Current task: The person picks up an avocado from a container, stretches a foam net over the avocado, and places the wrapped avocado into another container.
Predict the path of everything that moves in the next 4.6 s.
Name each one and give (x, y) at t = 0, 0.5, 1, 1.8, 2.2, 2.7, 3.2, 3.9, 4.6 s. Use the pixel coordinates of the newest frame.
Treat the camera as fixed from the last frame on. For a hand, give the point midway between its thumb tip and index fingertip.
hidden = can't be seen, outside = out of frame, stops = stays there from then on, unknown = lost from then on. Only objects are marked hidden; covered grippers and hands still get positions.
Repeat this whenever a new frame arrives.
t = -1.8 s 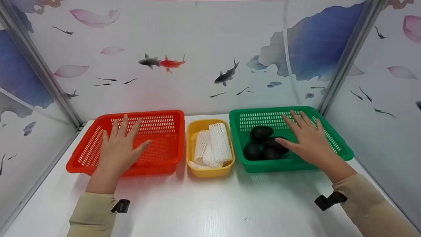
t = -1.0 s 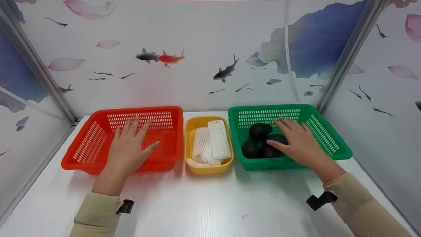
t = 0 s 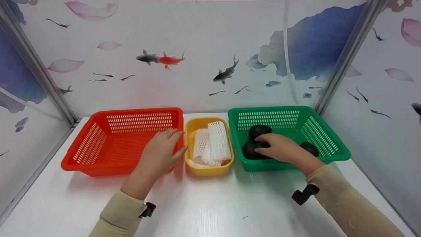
dark avocado: (251, 150) (251, 150) (249, 149) (249, 147) (254, 144) (254, 145) (240, 155) (229, 163) (221, 167)
left hand: (189, 142) (209, 149) (219, 153) (228, 158) (229, 159) (229, 154) (230, 156) (225, 162) (216, 168)
right hand: (258, 145) (251, 151) (248, 150) (248, 148) (253, 145) (252, 147) (243, 160) (237, 165) (234, 168)

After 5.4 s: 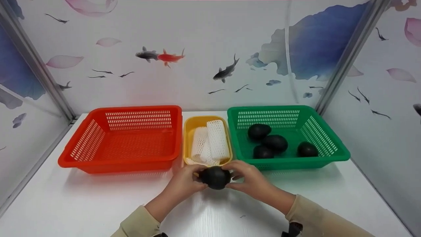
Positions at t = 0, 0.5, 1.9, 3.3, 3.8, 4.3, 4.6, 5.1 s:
left hand: (212, 177) (210, 183) (205, 180) (221, 155) (223, 153) (218, 149) (217, 146) (208, 141)
right hand: (226, 178) (224, 185) (226, 183) (229, 165) (229, 165) (230, 165) (229, 164) (232, 162)

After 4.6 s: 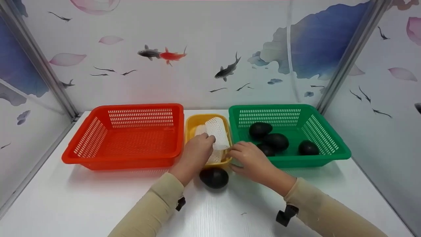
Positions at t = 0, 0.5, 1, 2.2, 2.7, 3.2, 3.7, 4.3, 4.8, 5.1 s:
white foam net sleeve: (218, 134) (213, 138) (210, 145) (215, 160) (217, 159) (217, 162) (217, 163) (216, 166) (205, 168) (202, 168)
left hand: (218, 144) (210, 139) (201, 136) (203, 147) (204, 150) (218, 163) (215, 162) (209, 163) (197, 166) (193, 168)
right hand: (231, 162) (234, 159) (234, 159) (227, 162) (231, 159) (230, 160) (227, 164) (227, 166) (230, 170) (228, 175)

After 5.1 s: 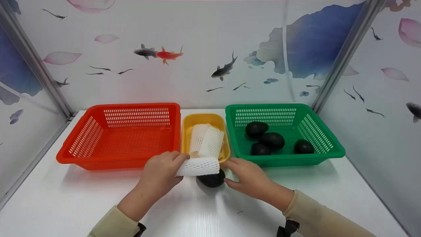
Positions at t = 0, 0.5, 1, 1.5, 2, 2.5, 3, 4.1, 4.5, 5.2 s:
dark avocado: (211, 178) (211, 178) (211, 179) (213, 181) (222, 185) (233, 176) (235, 174) (226, 171) (223, 171) (219, 173)
white foam net sleeve: (199, 167) (198, 167) (200, 167) (200, 166) (198, 167) (197, 169) (197, 173) (207, 172) (211, 172) (211, 174)
left hand: (190, 167) (190, 168) (191, 167) (191, 166) (190, 167) (189, 169) (187, 171) (200, 169) (205, 169) (209, 172)
right hand: (225, 174) (221, 176) (217, 175) (219, 178) (229, 184) (240, 177) (243, 173) (233, 170) (230, 171) (227, 172)

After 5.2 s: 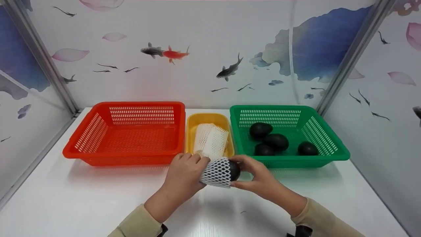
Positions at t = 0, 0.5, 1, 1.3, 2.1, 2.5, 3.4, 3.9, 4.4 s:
dark avocado: (224, 171) (220, 170) (218, 171) (216, 171) (216, 170) (217, 170) (219, 167) (220, 161) (225, 156)
white foam net sleeve: (215, 172) (212, 171) (212, 172) (212, 171) (217, 170) (218, 170) (217, 165) (216, 156) (221, 148)
left hand: (213, 171) (210, 168) (210, 168) (211, 167) (217, 167) (217, 166) (221, 163) (213, 148) (212, 145)
right hand: (231, 171) (233, 168) (231, 171) (229, 171) (228, 169) (227, 168) (229, 165) (231, 164) (238, 159)

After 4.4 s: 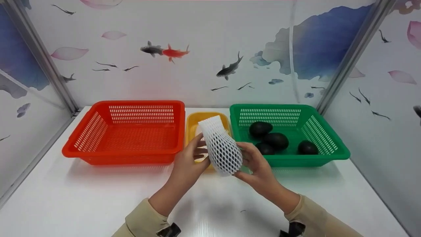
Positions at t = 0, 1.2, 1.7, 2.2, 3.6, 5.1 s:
dark avocado: (225, 155) (225, 151) (215, 148) (192, 140) (163, 117) (170, 128)
white foam net sleeve: (221, 147) (222, 144) (213, 141) (191, 133) (163, 111) (171, 122)
red plastic basket: (129, 132) (129, 132) (129, 132) (129, 132) (129, 132) (129, 141)
left hand: (212, 144) (218, 148) (212, 142) (195, 134) (167, 113) (177, 123)
right hand: (237, 158) (239, 156) (230, 154) (209, 154) (176, 158) (176, 169)

